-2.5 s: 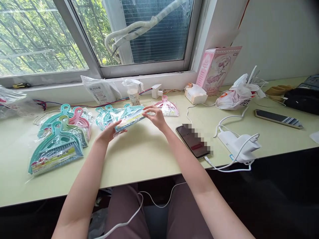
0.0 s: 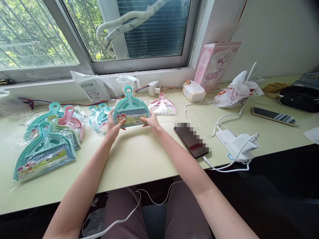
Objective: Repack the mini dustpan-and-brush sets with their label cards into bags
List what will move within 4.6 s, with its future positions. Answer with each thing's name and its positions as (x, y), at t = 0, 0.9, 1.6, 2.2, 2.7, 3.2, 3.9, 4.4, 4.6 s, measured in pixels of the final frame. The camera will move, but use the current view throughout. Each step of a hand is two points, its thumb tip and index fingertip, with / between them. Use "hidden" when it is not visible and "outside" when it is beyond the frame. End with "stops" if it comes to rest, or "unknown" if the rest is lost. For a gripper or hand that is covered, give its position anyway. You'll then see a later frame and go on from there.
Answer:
bagged teal dustpan-and-brush set: (131, 110) (135, 104) (169, 95) (159, 101) (157, 107) (157, 106) (159, 104) (161, 104) (162, 104)
left hand: (128, 120)/(117, 108) (107, 112)/(110, 109) (154, 112)/(157, 111) (148, 112)/(145, 107) (141, 113)/(143, 111) (146, 105)/(141, 102) (148, 111)/(146, 109) (149, 110)/(146, 110) (146, 108)/(144, 107)
right hand: (140, 118)/(143, 113) (147, 111)/(148, 110) (176, 104)/(176, 103) (169, 106)/(167, 105) (164, 111)/(165, 111) (165, 110)/(168, 109) (166, 110)/(174, 103) (150, 114)/(154, 107) (150, 114)/(154, 107)

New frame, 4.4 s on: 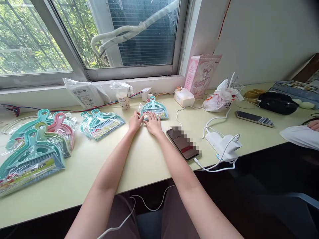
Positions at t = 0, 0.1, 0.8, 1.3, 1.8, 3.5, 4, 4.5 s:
teal mini dustpan with brush: (104, 123) (104, 123) (104, 123) (107, 125) (114, 127) (120, 124) (115, 121) (111, 118)
colorful label card: (106, 129) (106, 129) (106, 129) (111, 130) (117, 132) (119, 127) stops
clear plastic bag: (104, 122) (104, 122) (104, 122) (107, 123) (113, 126) (119, 122) (114, 119) (109, 115)
right hand: (144, 119)/(148, 113) (144, 119)/(148, 112) (135, 127)/(129, 116) (127, 136)/(120, 129) (126, 136)/(122, 130) (126, 128)/(122, 130) (120, 135)/(116, 132) (119, 137)/(123, 135)

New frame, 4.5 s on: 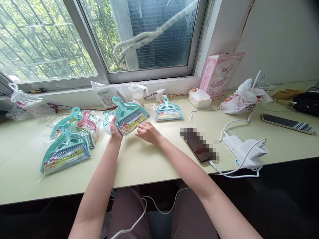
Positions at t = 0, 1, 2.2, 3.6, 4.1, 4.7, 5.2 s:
teal mini dustpan with brush: (130, 116) (133, 123) (126, 111) (141, 114) (145, 115) (147, 120) (149, 122)
colorful label card: (134, 123) (141, 127) (149, 143) stops
clear plastic bag: (128, 113) (108, 118) (106, 120) stops
left hand: (115, 115)/(123, 111) (96, 125)/(102, 117) (118, 115)/(121, 116) (132, 117)/(134, 121) (141, 120)/(142, 119) (140, 118)/(142, 118) (142, 118)/(144, 118)
right hand: (135, 134)/(138, 133) (143, 122)/(146, 120) (146, 120)/(146, 113) (150, 117)/(147, 109) (151, 112)/(147, 106) (150, 110)/(150, 110) (152, 110)/(152, 111)

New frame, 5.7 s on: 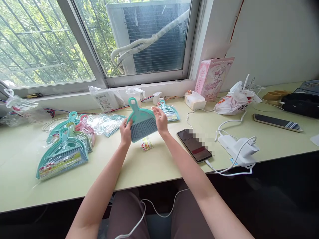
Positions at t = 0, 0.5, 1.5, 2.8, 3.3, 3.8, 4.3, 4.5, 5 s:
teal mini dustpan with brush: (141, 122) (116, 118) (137, 118) (143, 117) (143, 119) (137, 128) (137, 122) (141, 118) (138, 115)
colorful label card: (146, 145) (144, 144) (144, 124) (145, 123) (145, 123) (141, 131) (140, 128) (144, 123) (141, 123)
clear plastic bag: (104, 123) (104, 123) (104, 123) (104, 124) (105, 123) (105, 123) (121, 109) (127, 107) (130, 106)
left hand: (132, 119)/(133, 119) (113, 119)/(111, 118) (135, 121)/(132, 116) (117, 130)/(121, 125) (116, 128)/(113, 125) (112, 125)/(114, 124) (126, 121)/(130, 119) (134, 122)/(137, 121) (116, 115)/(126, 113)
right hand: (154, 110)/(152, 110) (137, 147)/(135, 134) (141, 122)/(146, 127) (146, 121)/(148, 120) (147, 122)/(148, 121) (141, 129)/(144, 126) (139, 125)/(142, 124) (142, 122)/(145, 121) (140, 122)/(143, 121)

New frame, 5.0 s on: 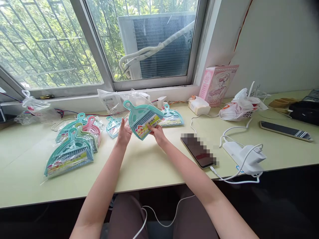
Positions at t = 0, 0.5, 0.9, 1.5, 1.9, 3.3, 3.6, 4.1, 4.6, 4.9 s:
teal mini dustpan with brush: (143, 118) (147, 115) (146, 115) (146, 117) (146, 117) (156, 110) (162, 109) (155, 112) (157, 109) (156, 109)
colorful label card: (148, 125) (151, 123) (149, 124) (149, 125) (150, 125) (156, 118) (161, 116) (156, 119) stops
clear plastic bag: (139, 110) (145, 108) (144, 110) (143, 111) (141, 112) (154, 106) (161, 105) (154, 108) stops
left hand: (122, 117)/(131, 116) (146, 125)/(139, 115) (143, 124)/(137, 114) (142, 123)/(136, 115) (143, 123)/(137, 115) (141, 124)/(148, 128) (140, 122)/(142, 121) (141, 125)/(143, 129) stops
right hand: (145, 124)/(148, 124) (149, 122)/(150, 122) (156, 119)/(155, 118) (155, 117)/(155, 118) (151, 121)/(155, 119) (158, 117)/(162, 118) (163, 116)/(166, 117) (158, 118)/(162, 118) (159, 117)/(163, 116) (160, 117)/(163, 115)

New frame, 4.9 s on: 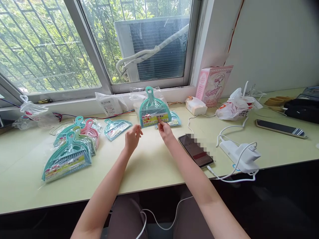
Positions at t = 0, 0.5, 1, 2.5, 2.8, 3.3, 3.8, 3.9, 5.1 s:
teal mini dustpan with brush: (154, 111) (148, 113) (143, 117) (143, 116) (143, 118) (129, 122) (139, 124) (139, 125) (145, 122)
colorful label card: (155, 119) (150, 122) (146, 127) (147, 123) (147, 125) (133, 125) (140, 128) (140, 129) (147, 128)
clear plastic bag: (151, 107) (145, 110) (141, 113) (141, 113) (142, 115) (128, 121) (139, 124) (139, 125) (144, 121)
left hand: (140, 128)/(141, 131) (129, 122)/(133, 122) (142, 127)/(135, 118) (140, 124)/(141, 121) (142, 127)/(142, 125) (128, 129)/(127, 127) (135, 132)/(131, 132) (137, 132)/(133, 132) (143, 133)/(141, 128)
right hand: (157, 119)/(161, 116) (153, 120)/(155, 119) (154, 121)/(152, 123) (149, 124)/(151, 122) (148, 124)/(149, 124) (155, 124)/(146, 120) (148, 123)/(149, 125) (150, 123)/(148, 126) (156, 123)/(155, 121)

